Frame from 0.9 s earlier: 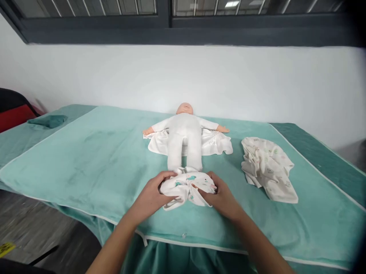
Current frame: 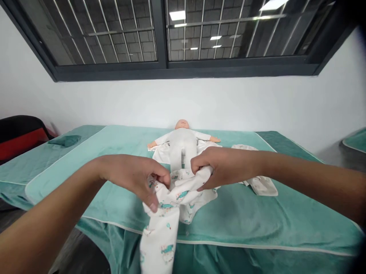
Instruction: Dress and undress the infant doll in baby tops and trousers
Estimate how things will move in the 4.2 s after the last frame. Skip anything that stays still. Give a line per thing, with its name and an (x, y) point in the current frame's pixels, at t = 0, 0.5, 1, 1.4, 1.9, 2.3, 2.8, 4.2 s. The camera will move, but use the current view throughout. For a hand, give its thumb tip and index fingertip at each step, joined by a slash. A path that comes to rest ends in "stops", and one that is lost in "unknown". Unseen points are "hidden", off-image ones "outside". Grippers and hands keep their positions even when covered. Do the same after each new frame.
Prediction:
white baby trousers with teal print: (170, 207) (191, 186) (181, 179) (181, 167) (168, 135) (162, 163) (161, 200) (161, 200)
infant doll: (183, 142) (183, 142) (183, 142) (183, 142) (183, 142) (183, 142) (183, 145) (138, 139)
left hand: (158, 214)/(166, 198) (171, 167)/(162, 159) (164, 152)/(149, 153) (162, 131)/(151, 136) (173, 152)/(160, 129) (156, 154)/(151, 150) (173, 152)/(171, 150) (127, 142)/(124, 140)
right hand: (201, 190)/(206, 182) (197, 192)/(196, 175) (199, 161)/(214, 157) (191, 139)/(199, 148) (172, 119)/(173, 114) (170, 169)/(170, 169) (190, 130)/(194, 127) (147, 127)/(150, 125)

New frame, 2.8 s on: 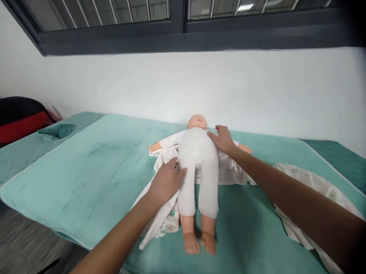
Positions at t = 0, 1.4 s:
infant doll: (197, 152) (135, 137)
left hand: (184, 168)/(180, 162) (120, 142)/(118, 138)
right hand: (208, 132)/(214, 126) (150, 122)/(154, 118)

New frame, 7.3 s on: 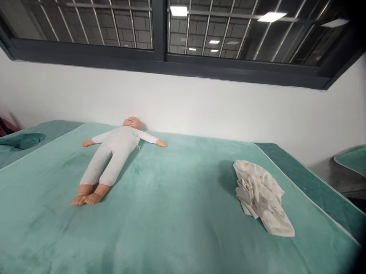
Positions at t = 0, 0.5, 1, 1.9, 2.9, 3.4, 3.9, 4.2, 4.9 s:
cream baby top with small print: (273, 209) (273, 209) (273, 209) (210, 223) hidden hidden (192, 242) (188, 232) (191, 207)
crumpled cream baby trousers: (252, 189) (252, 189) (250, 180) (183, 235) (222, 208) (263, 206) (308, 253) stops

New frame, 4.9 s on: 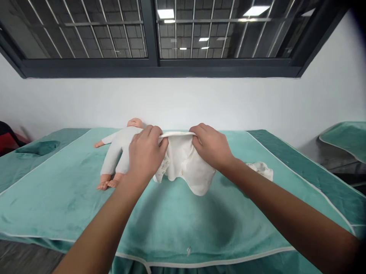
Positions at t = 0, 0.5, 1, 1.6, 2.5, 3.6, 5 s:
cream baby top with small print: (186, 161) (183, 162) (187, 182) (193, 186) (188, 166) (185, 162) (185, 162)
left hand: (161, 137)/(161, 137) (156, 140)/(159, 138) (174, 158)/(174, 145) (178, 155)/(181, 154) (146, 145)/(145, 142) (175, 144)/(166, 141) (180, 142)/(176, 141)
right hand: (198, 137)/(191, 135) (205, 142)/(197, 140) (199, 140)/(198, 143) (194, 151)/(189, 152) (229, 144)/(226, 147) (195, 148)/(194, 140) (186, 146)/(194, 140)

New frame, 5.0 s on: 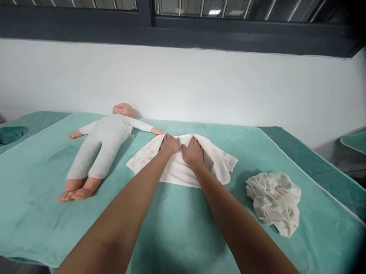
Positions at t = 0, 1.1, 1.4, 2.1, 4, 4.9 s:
left hand: (177, 137)/(172, 136) (171, 172)/(167, 179) (170, 172)/(166, 180) (164, 173)/(159, 184) (168, 144)/(164, 144) (167, 177)/(171, 171)
right hand: (185, 144)/(194, 136) (184, 153)/(188, 145) (184, 162)/(185, 153) (200, 186)/(201, 186) (185, 146)/(194, 138) (182, 161)/(188, 150)

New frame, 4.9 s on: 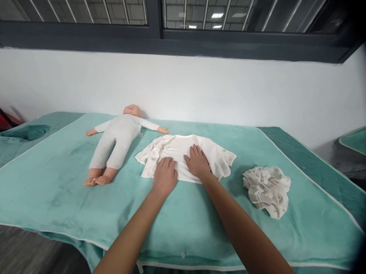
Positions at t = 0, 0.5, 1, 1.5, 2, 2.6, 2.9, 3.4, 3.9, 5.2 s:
infant doll: (122, 130) (122, 130) (122, 130) (122, 130) (122, 130) (122, 130) (122, 130) (122, 130) (122, 130) (144, 135)
cream baby top with small print: (183, 158) (184, 159) (184, 159) (184, 159) (188, 158) (191, 158) (192, 157) (188, 157) (183, 157) (178, 160)
left hand: (173, 169)/(177, 164) (172, 174)/(169, 180) (168, 173)/(168, 179) (151, 170)/(148, 164) (155, 172)/(157, 169) (158, 181)/(164, 170) (157, 177)/(159, 174) (141, 177)/(139, 175) (142, 178)/(143, 172) (133, 138)/(136, 133)
right hand: (186, 156)/(191, 147) (186, 163)/(191, 153) (206, 167)/(203, 159) (197, 171)/(193, 164) (167, 142)/(169, 142) (171, 145)/(172, 138) (174, 142)/(176, 139) (168, 145)/(166, 136) (166, 146)/(166, 143) (147, 112)/(153, 115)

